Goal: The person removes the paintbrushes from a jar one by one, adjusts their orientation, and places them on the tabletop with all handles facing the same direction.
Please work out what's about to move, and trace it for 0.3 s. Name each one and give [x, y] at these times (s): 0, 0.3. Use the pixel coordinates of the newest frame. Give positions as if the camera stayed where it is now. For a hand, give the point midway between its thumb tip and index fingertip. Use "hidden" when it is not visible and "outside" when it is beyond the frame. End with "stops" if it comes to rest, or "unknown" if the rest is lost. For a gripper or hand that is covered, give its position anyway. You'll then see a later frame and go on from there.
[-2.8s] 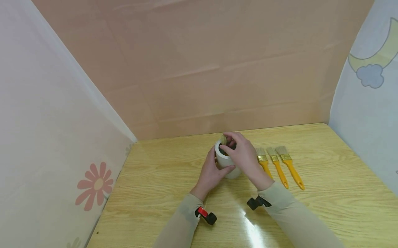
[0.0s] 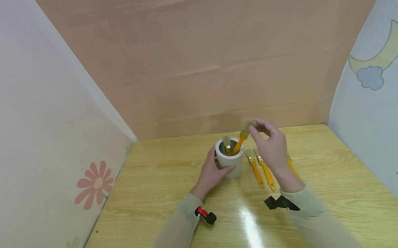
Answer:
right hand: [254, 124] [265, 121]

